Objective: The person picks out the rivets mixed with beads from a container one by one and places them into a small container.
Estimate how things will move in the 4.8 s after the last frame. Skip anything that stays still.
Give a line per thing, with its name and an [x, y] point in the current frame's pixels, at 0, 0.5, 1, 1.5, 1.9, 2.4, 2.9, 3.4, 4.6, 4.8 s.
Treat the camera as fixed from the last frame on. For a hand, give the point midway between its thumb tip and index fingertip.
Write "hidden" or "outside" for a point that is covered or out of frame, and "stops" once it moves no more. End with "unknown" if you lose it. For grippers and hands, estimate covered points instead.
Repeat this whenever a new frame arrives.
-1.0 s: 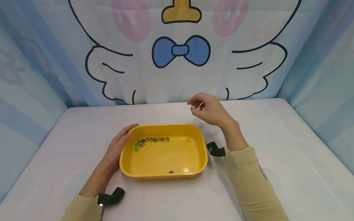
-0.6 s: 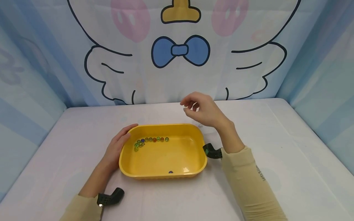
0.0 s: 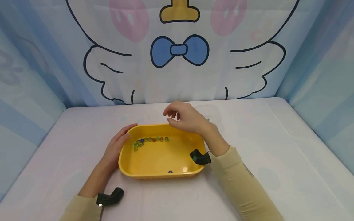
right hand: [168, 118] [160, 127] [152, 136] [148, 139] [146, 142] [144, 146] [145, 148] [146, 149] [150, 144] [150, 141]

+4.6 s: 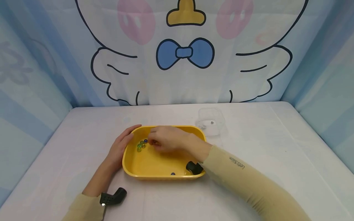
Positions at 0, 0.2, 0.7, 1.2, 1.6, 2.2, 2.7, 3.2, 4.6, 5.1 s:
small metal rivet: hidden hidden [155, 135] [158, 129] [163, 124] [173, 113] [185, 107] [195, 106] [208, 112] hidden
right hand: [153, 146] [154, 142] [157, 136] [160, 131] [165, 124] [175, 114] [188, 109] [197, 107] [209, 112] [210, 111]

